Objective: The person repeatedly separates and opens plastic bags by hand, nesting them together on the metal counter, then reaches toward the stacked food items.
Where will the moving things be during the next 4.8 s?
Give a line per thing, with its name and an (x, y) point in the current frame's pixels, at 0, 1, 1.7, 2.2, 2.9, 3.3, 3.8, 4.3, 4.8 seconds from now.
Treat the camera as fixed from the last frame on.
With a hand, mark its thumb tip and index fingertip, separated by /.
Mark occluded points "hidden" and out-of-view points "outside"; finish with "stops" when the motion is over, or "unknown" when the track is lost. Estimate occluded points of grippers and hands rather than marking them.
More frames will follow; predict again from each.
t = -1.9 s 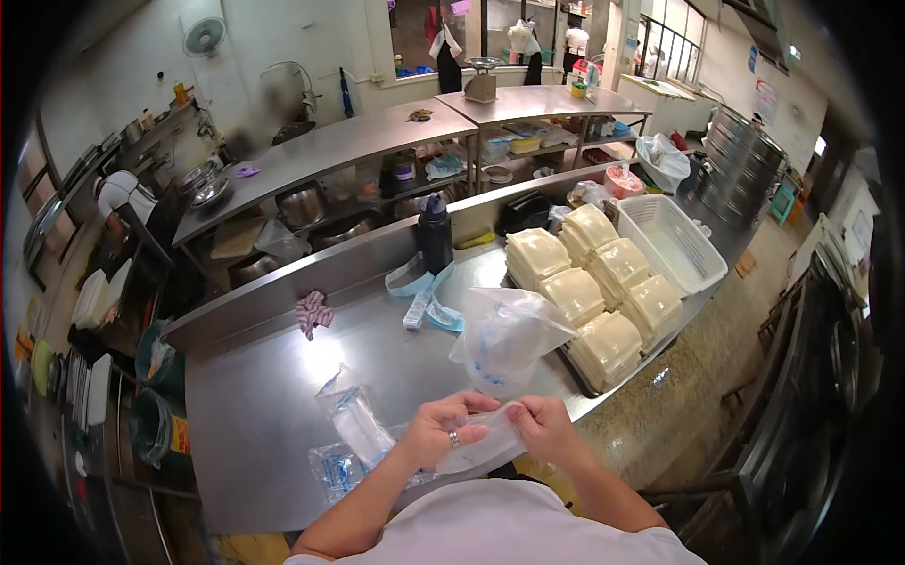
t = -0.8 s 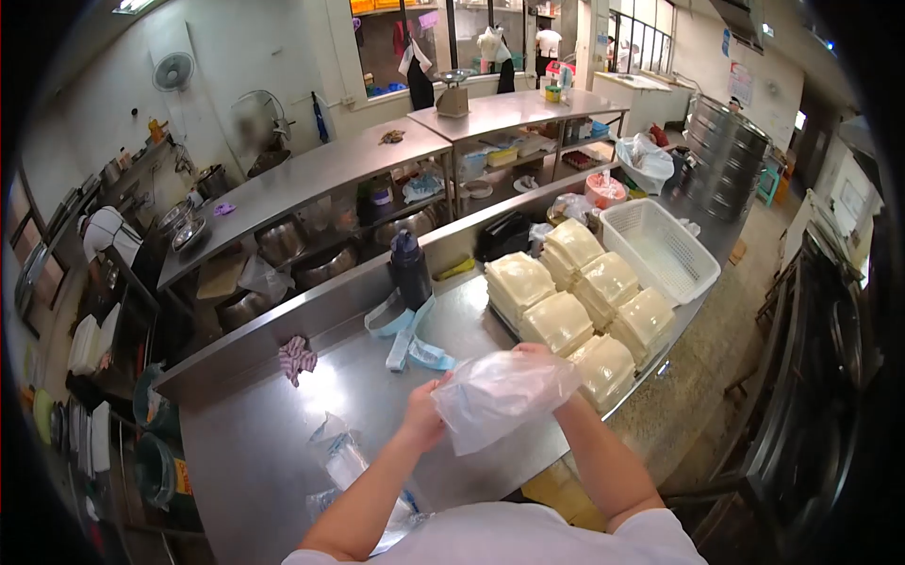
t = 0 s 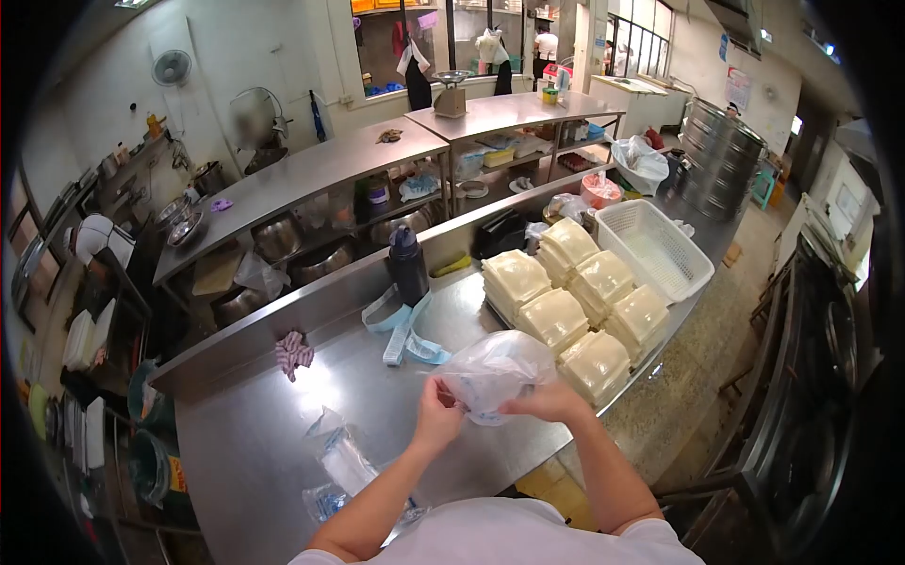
thin clear plastic bag: (495, 370) (474, 371) stops
thin clear plastic bag: hidden hidden hidden (386, 486) (416, 476) (428, 496) (428, 485) (445, 464) (454, 472)
left hand: (463, 403)/(453, 383) (336, 447)/(331, 435) (374, 505)/(372, 504) (378, 496)/(358, 470) (378, 440)/(381, 444) (444, 471)/(443, 450) (427, 442)/(432, 450) (405, 442)/(411, 449) (401, 447)/(405, 451)
right hand: (501, 409)/(501, 366) (450, 479)/(451, 474) (390, 481)/(385, 478) (407, 474)/(409, 486) (461, 493)/(468, 491) (442, 471)/(442, 470) (448, 459)/(446, 464) (480, 437)/(477, 446) (492, 434)/(489, 433)

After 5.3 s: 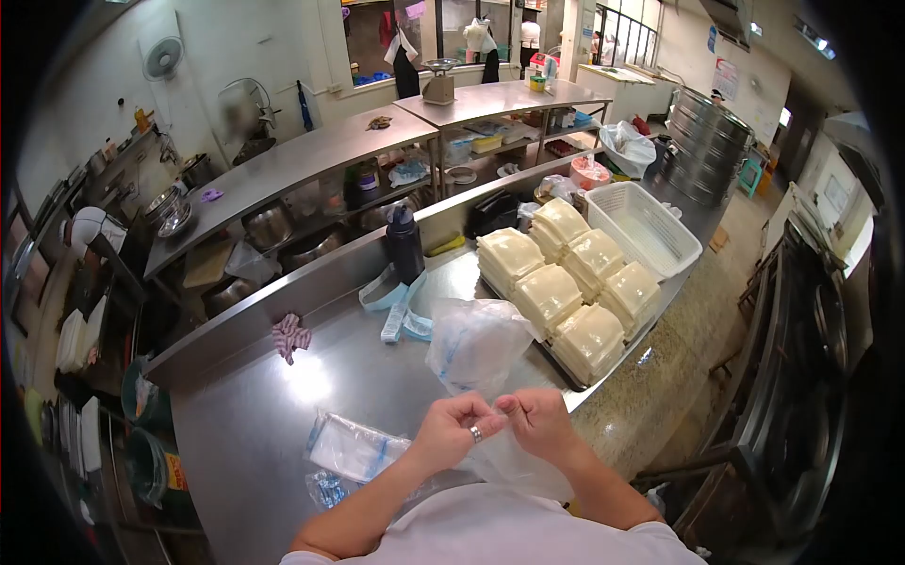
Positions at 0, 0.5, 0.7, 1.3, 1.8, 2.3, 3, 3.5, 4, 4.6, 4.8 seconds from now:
thin clear plastic bag: (512, 458) (504, 432) (497, 428) (476, 367) (475, 344) (474, 331) (479, 334) (479, 326) stops
left hand: (498, 427)/(495, 424) (500, 406)/(502, 407) (486, 403)/(494, 397) (436, 294)/(439, 308) (434, 349)/(437, 338) (453, 363)/(450, 350) (440, 362)/(449, 348) (350, 424)/(347, 411) (357, 458)/(346, 438) (400, 466)/(368, 430) (380, 462)/(353, 431)
right hand: (497, 401)/(508, 413) (509, 384)/(531, 402) (512, 380)/(528, 401) (515, 296)/(516, 309) (500, 327)/(499, 325) (487, 367)/(500, 326) (494, 386)/(504, 333) (393, 460)/(404, 454) (403, 446)/(409, 445) (407, 440)/(411, 449) (437, 426)/(443, 437)

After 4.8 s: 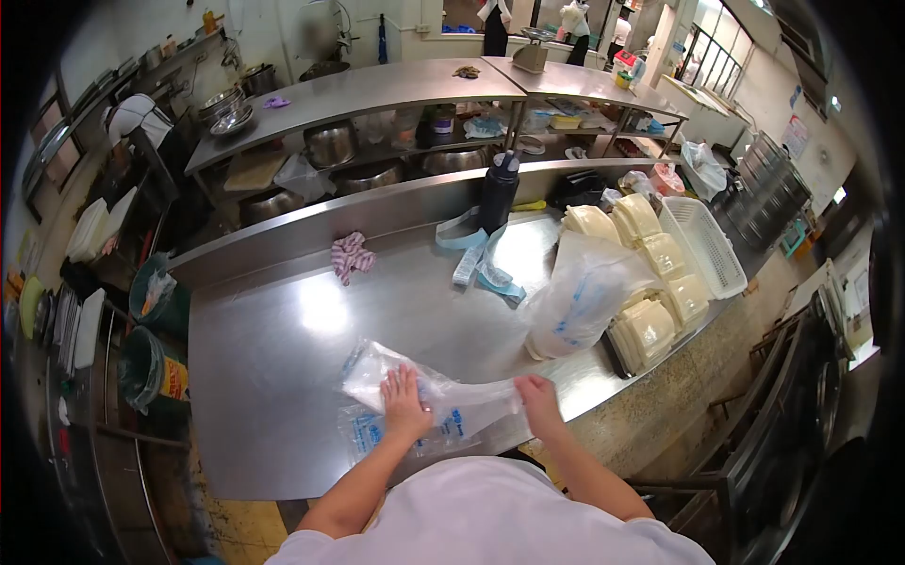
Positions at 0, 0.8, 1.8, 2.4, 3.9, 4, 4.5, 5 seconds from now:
thin clear plastic bag: (474, 403) (539, 378) (611, 395) (647, 380) (592, 281) (594, 284) (595, 295) (596, 293)
left hand: (427, 407)/(409, 369) (513, 356)/(511, 355) (584, 384)/(575, 391) (589, 395)/(589, 394) (557, 302)/(561, 284) (560, 305)/(564, 284) (566, 326)/(560, 287) (450, 396)/(430, 384)
right hand: (515, 378)/(516, 391) (555, 387)/(548, 378) (608, 368)/(598, 379) (682, 327)/(677, 346) (608, 308)/(608, 264) (595, 319)/(593, 280) (583, 327)/(586, 288) (567, 384)/(567, 374)

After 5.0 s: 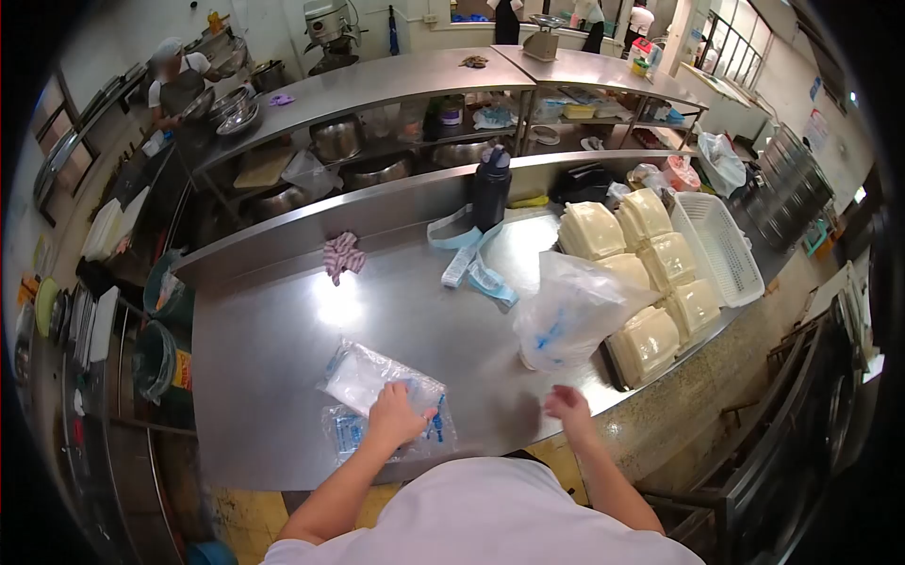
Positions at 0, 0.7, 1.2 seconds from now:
packet of white plastic bags: (385, 388) (455, 419) (694, 271)
left hand: (424, 405)/(405, 391) (465, 442)/(467, 430) (554, 408)/(552, 404)
right hand: (549, 399)/(553, 387) (487, 412)/(486, 408) (717, 287)/(713, 279)

